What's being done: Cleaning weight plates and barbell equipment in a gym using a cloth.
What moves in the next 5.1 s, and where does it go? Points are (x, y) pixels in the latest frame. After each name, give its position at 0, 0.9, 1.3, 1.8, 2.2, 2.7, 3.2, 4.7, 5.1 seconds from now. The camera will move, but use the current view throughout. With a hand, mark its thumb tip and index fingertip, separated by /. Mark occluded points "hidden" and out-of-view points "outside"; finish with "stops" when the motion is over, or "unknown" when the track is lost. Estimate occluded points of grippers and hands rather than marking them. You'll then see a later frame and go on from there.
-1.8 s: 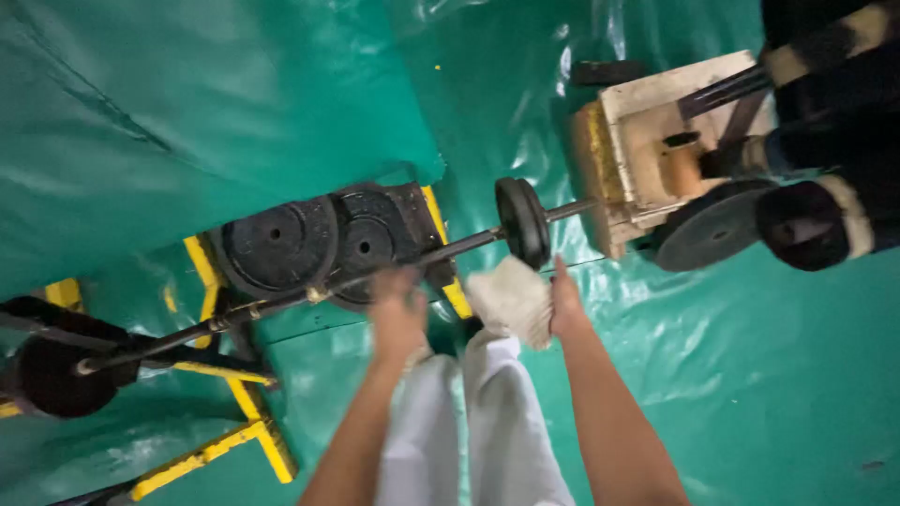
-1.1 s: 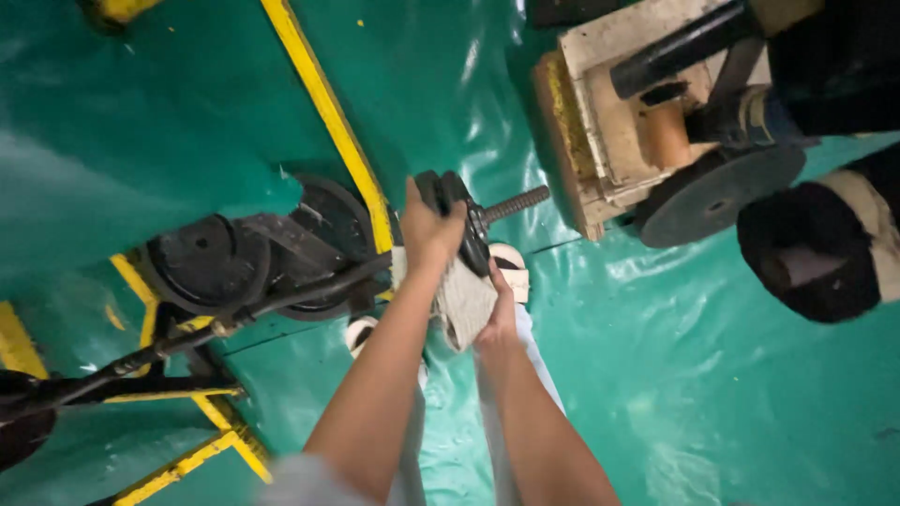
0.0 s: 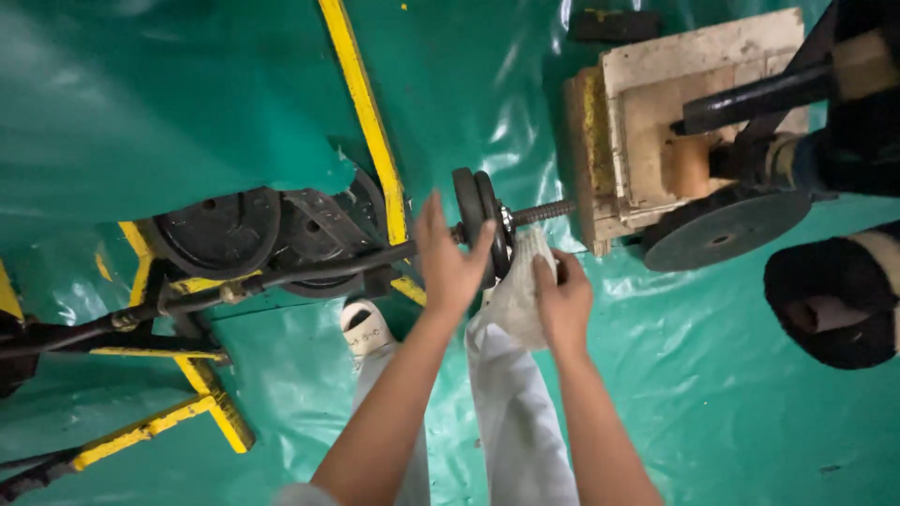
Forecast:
off-white knitted cloth: (520, 295) (441, 278) (457, 297) (431, 244) (411, 238) (390, 221) (383, 226) stops
metal star-shaped spinlock collar: (506, 221) (506, 221) (506, 221) (506, 221) (495, 214) (482, 205) (469, 197) (481, 194) (488, 199)
left hand: (497, 231)/(432, 193) (458, 270)/(435, 236) (462, 257)/(448, 228) (514, 231)/(492, 186) (494, 206)/(466, 165) (472, 200)/(446, 156) (465, 201)/(436, 157) (465, 204)/(440, 163) (462, 206)/(437, 166)
right hand: (535, 262)/(541, 257) (566, 280)/(566, 267) (533, 275)/(572, 262) (531, 285)/(574, 268) (494, 196)/(508, 206) (482, 181)/(493, 187) (483, 184)/(505, 188) (503, 183)/(499, 187) (505, 182)/(513, 182)

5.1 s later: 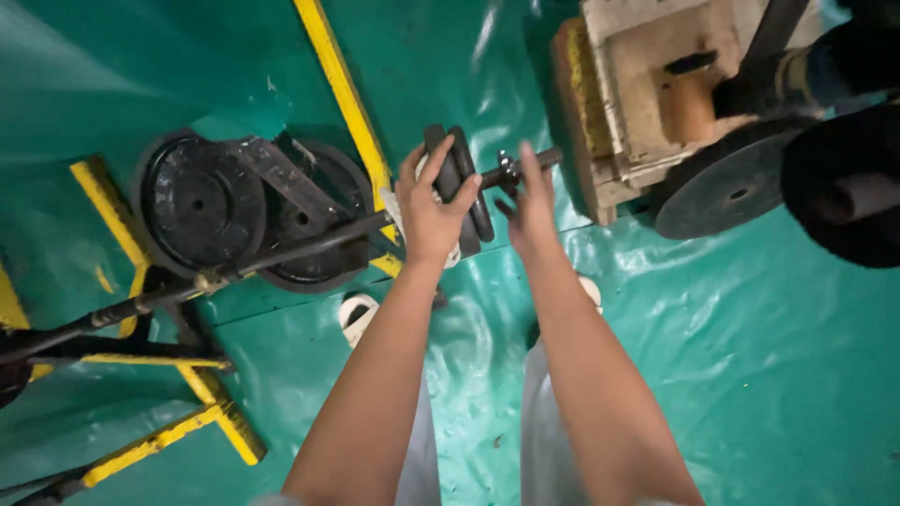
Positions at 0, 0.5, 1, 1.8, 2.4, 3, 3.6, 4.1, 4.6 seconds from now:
off-white knitted cloth: (395, 211) (394, 211) (394, 214) (391, 221) (384, 208) (387, 215) (387, 187) (413, 186) (324, 209)
metal star-shaped spinlock collar: (508, 171) (508, 170) (507, 169) (507, 171) (507, 171) (505, 170) (504, 163) (520, 170) (541, 175)
left hand: (478, 183)/(448, 140) (476, 182)/(448, 138) (478, 183)/(448, 139) (476, 188)/(445, 143) (471, 185)/(439, 142) (469, 186)/(437, 145) (479, 199)/(495, 175) (494, 181)/(490, 185) (266, 236)/(247, 226)
right hand: (524, 154)/(532, 155) (517, 168)/(528, 156) (531, 167)/(529, 159) (562, 247)/(578, 258) (554, 197)/(559, 196) (533, 151)/(540, 152) (516, 162)/(549, 167) (520, 161)/(531, 169) (561, 177)/(562, 165)

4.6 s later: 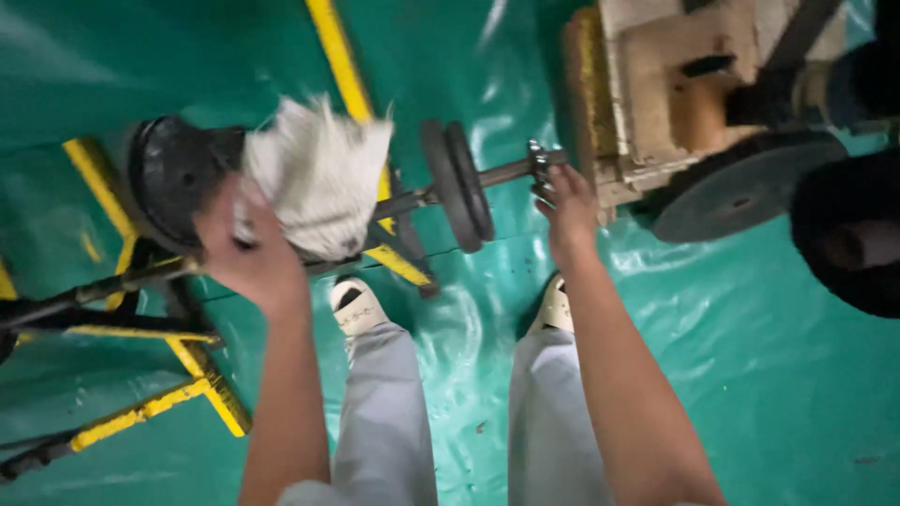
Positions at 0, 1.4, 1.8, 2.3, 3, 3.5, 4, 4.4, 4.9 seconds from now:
off-white knitted cloth: (315, 176) (301, 220) (234, 238) (215, 220) stops
metal star-shaped spinlock collar: (539, 162) hidden (494, 198) (499, 182) (517, 174) (501, 167) (496, 170) (477, 168) (500, 176)
left hand: (254, 193)/(235, 180) (323, 219)/(305, 205) (406, 233)/(333, 195) (465, 213)/(393, 154) (465, 220)/(396, 149) (474, 220)/(405, 149) (473, 223)/(405, 150) stops
right hand: (553, 174)/(554, 163) (416, 221)/(416, 200) (557, 163)/(546, 183) (561, 175)/(576, 171) (565, 243)/(590, 237) (565, 209)/(561, 207) (561, 187)/(569, 185) (540, 170)/(539, 151) (552, 181)/(536, 189)

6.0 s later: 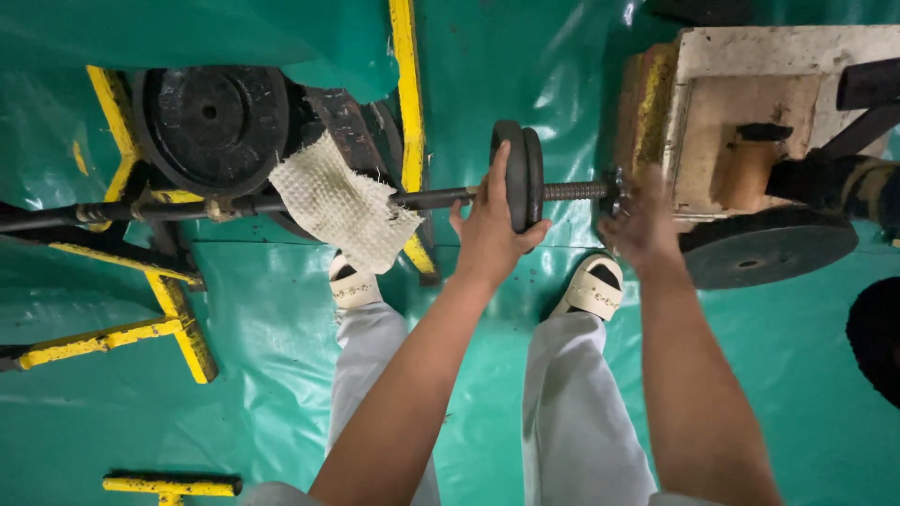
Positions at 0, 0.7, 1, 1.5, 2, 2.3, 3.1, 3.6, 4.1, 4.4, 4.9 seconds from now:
metal star-shaped spinlock collar: (616, 190) (617, 185) (612, 189) (677, 196) (679, 185) (670, 198) outside hidden hidden hidden hidden
small black weight plate: (533, 184) (533, 184) (533, 184) (533, 184) (533, 184) (533, 184) (533, 184) (533, 184) (533, 184) (573, 200) (611, 223)
left hand: (550, 230)/(501, 145) (544, 227)/(493, 145) (544, 230)/(492, 146) (540, 232)/(484, 152) (537, 229)/(480, 150) (542, 224)/(488, 138) (673, 171)/(675, 124) (611, 211)/(612, 168) (528, 234)/(501, 211) (568, 166)/(531, 121) (612, 154)/(581, 144)
right hand: (648, 176)/(628, 168) (600, 210)/(621, 167) (658, 175)/(669, 149) (671, 197)/(686, 168) (680, 181)/(690, 179) (664, 194)/(678, 192) (837, 195)/(863, 184) outside (558, 225)/(567, 225) (571, 219)/(550, 224) (570, 230)/(561, 226)

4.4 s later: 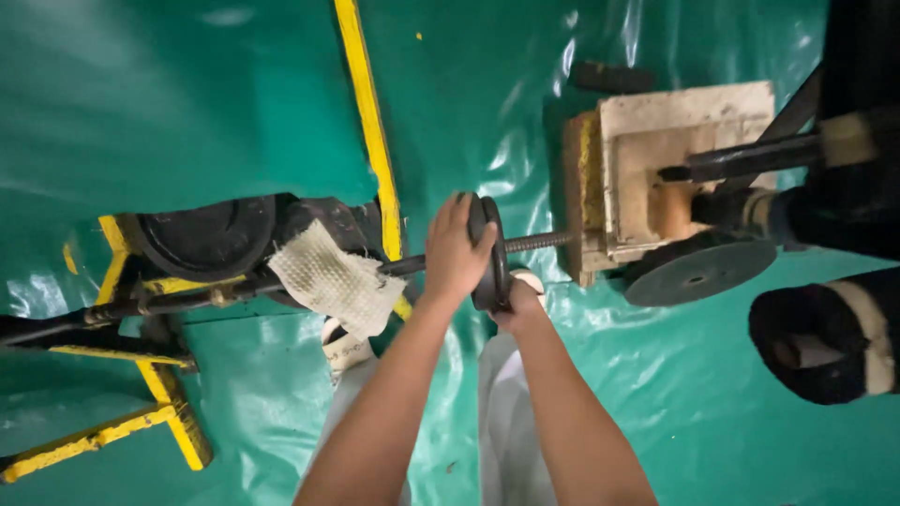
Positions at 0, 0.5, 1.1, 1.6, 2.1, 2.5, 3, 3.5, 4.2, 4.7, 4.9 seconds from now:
off-white knitted cloth: (333, 278) (333, 278) (333, 278) (333, 278) (333, 278) (383, 193) (114, 505) outside outside outside outside
small black weight plate: (496, 250) (503, 265) (560, 269) (614, 293) (391, 267) (264, 263) (251, 349) outside outside outside outside
left hand: (493, 228)/(465, 199) (522, 217)/(502, 212) (588, 240)/(579, 216) (599, 264)/(595, 250) (339, 289)/(343, 259) (209, 315)/(197, 275) (207, 431)/(179, 383) outside outside outside outside
right hand: (508, 267)/(493, 272) (510, 276)/(503, 274) (565, 282)/(552, 280) (622, 319)/(609, 314) (425, 237)/(428, 228) (405, 217)/(436, 187) outside outside outside outside outside

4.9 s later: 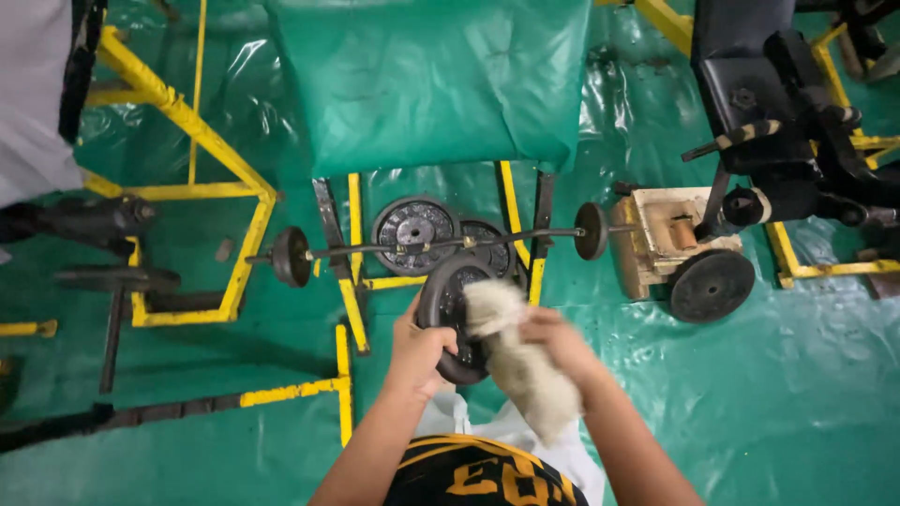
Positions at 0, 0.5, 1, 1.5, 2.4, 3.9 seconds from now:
off-white knitted cloth: (517, 349) (500, 223) (488, 175) (488, 183) (555, 250) (487, 284)
small black weight plate: (461, 318) (469, 287) (478, 272) (486, 276) (485, 255) (457, 305)
left hand: (453, 341)/(449, 282) (464, 317)/(460, 245) (469, 302)/(466, 229) (475, 302)/(476, 231) (413, 237)/(479, 232) (441, 332)/(451, 234)
right hand: (522, 328)/(511, 318) (501, 250)/(500, 217) (497, 194)/(500, 168) (497, 198)/(487, 184) (528, 266)/(552, 241) (471, 326)/(474, 304)

